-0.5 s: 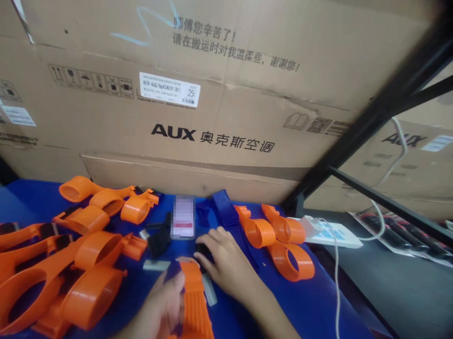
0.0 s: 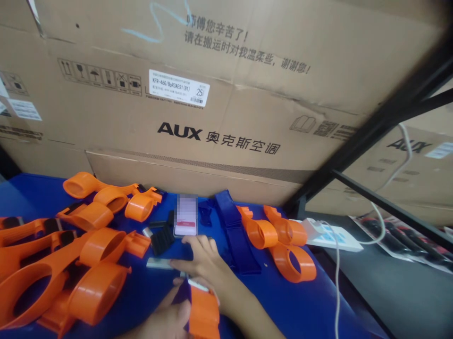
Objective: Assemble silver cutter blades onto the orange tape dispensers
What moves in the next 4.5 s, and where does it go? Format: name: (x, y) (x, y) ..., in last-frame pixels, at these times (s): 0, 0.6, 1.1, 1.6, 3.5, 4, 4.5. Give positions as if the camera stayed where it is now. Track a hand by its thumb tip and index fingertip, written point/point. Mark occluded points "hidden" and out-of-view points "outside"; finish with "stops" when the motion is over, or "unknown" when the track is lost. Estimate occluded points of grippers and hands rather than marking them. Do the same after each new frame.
orange tape dispenser: (203, 315) (195, 307) hidden hidden (184, 300) hidden hidden
blue plastic side cover: (228, 212) (228, 212) (228, 212) (228, 212) (230, 212) (230, 212) (236, 222)
left hand: (186, 288)/(200, 285) (182, 264)/(210, 273) unknown
right hand: (178, 278)/(169, 260) (222, 229)/(227, 214) (235, 219)/(237, 206) (223, 225)/(221, 217) (234, 222)/(236, 212) (230, 223)/(238, 212) (248, 215)/(249, 202)

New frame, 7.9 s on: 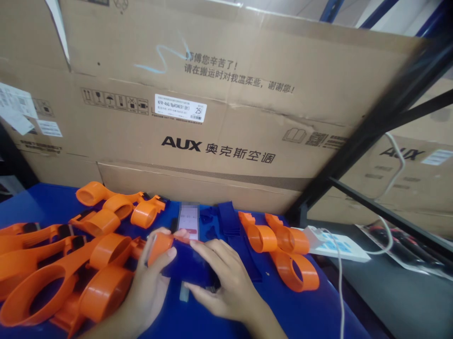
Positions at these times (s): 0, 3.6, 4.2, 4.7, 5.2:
orange tape dispenser: (168, 250) (51, 211) stops
orange tape dispenser: (96, 298) (182, 286) (180, 249) (171, 253) (161, 257)
silver cutter blade: (184, 293) (184, 293) (184, 293) (184, 293) (201, 241)
left hand: (174, 244)/(166, 227) (164, 305)/(176, 286) (180, 244)/(179, 222) unknown
right hand: (189, 281)/(191, 242) (212, 241)/(200, 227) (230, 226)/(215, 222) (195, 289)/(185, 272) (205, 247)/(203, 254)

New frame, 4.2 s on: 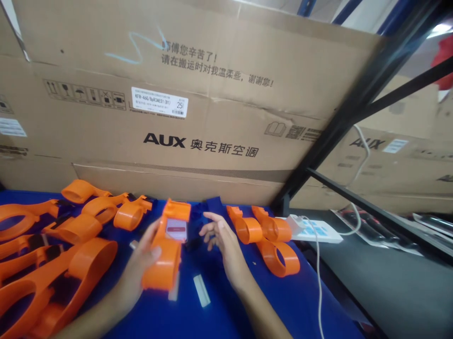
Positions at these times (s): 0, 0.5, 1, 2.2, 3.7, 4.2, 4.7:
orange tape dispenser: (166, 249) (156, 254) (145, 259) (156, 287) (161, 287) hidden hidden
silver cutter blade: (173, 290) (173, 290) (187, 238) (191, 231) (176, 230) hidden hidden
black plastic blade holder: (193, 244) (193, 244) (193, 244) (193, 244) (193, 244) (191, 245) (197, 232)
right hand: (215, 221)/(202, 218) (184, 286)/(173, 271) (192, 244)/(191, 251) (198, 233)/(196, 239) (199, 232)/(189, 244) (198, 247)/(191, 241) (198, 237)/(195, 230)

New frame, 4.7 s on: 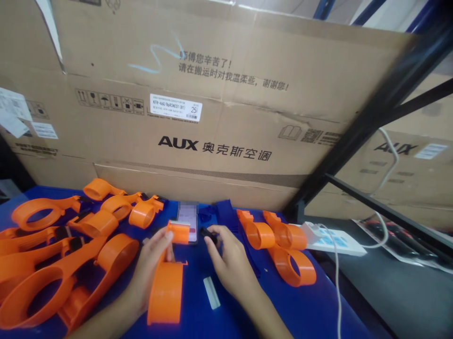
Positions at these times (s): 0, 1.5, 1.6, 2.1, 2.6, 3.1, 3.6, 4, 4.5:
orange tape dispenser: hidden (158, 280) (160, 283) (169, 287) (173, 291) (174, 292) (183, 297) (183, 298) (180, 296)
silver cutter blade: hidden (166, 222) (167, 224) (176, 230) (180, 234) (181, 235) (181, 239) (182, 239) (178, 236)
black plastic blade holder: (208, 234) (166, 228) (167, 229) (176, 235) (180, 239) (181, 239) (181, 245) (182, 244) (178, 242)
small blue plastic end cap: hidden hidden hidden hidden (205, 241) (206, 241) (199, 246) (195, 251) (193, 246)
right hand: (209, 238)/(206, 232) (209, 248)/(207, 233) (207, 249)/(206, 241) (212, 245)/(207, 244) (209, 252)/(200, 238) (204, 239)/(199, 227) (205, 247)/(196, 230) (201, 254)/(192, 233) (200, 254)/(189, 229)

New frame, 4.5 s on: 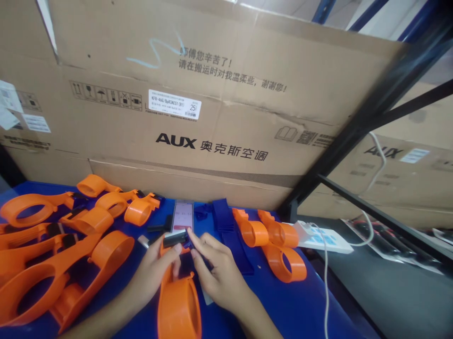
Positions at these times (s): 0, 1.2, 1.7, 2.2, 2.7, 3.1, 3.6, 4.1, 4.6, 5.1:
orange tape dispenser: (176, 292) (171, 294) (173, 301) (171, 296) (167, 281) (167, 281) (167, 283) (169, 288) (178, 295) (174, 282)
blue plastic side cover: (222, 216) (222, 216) (222, 216) (222, 216) (222, 216) (222, 216) (223, 221) (226, 239) (204, 267) (194, 244)
black plastic blade holder: (175, 239) (176, 240) (186, 248) hidden hidden hidden hidden hidden hidden hidden
small blue plastic end cap: (189, 243) (189, 245) (193, 261) (185, 254) (167, 230) (168, 230) (170, 231) (175, 238) (178, 251) (173, 236)
left hand: (181, 242)/(181, 249) (183, 248)/(185, 243) (189, 277)/(189, 226) (193, 258)/(200, 242) (169, 228)/(186, 237) (170, 225)/(185, 232) (171, 225)/(184, 230) (175, 231)/(191, 240) (179, 243)/(199, 264) (175, 231)/(190, 234)
right hand: (196, 251)/(186, 227) (196, 245)/(190, 237) (199, 253)/(194, 229) (190, 250)/(197, 240) (217, 233)/(224, 216) (222, 241)/(221, 215) (225, 239)/(222, 215) (231, 223)/(226, 208) (198, 234)/(196, 237) (197, 237)/(189, 226)

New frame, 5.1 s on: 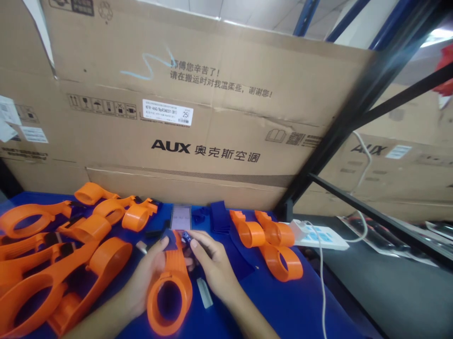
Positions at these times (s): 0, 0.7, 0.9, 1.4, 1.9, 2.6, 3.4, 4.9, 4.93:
orange tape dispenser: (171, 285) (173, 276) (179, 264) (169, 244) (169, 245) (175, 270) (179, 329) (139, 320) (137, 320)
blue plastic side cover: (190, 247) (194, 250) (191, 247) (186, 260) (183, 261) (191, 243) (180, 317) (145, 313) (143, 313)
black plastic blade holder: hidden hidden hidden hidden hidden (185, 224) hidden (156, 277) (154, 278)
left hand: (171, 235)/(187, 238) (170, 235)/(174, 226) (168, 237)/(168, 223) (172, 253)/(165, 226) (171, 249)/(164, 230) (177, 261)/(177, 220) (182, 270)/(188, 243) (109, 266)/(107, 238) (108, 267)/(108, 238)
right hand: (193, 239)/(186, 229) (186, 248)/(182, 233) (186, 249)/(185, 230) (177, 270)/(184, 238) (175, 274)/(180, 238) (199, 239)/(210, 263) (189, 238)/(188, 248) (161, 279)/(157, 278) (159, 280)/(154, 279)

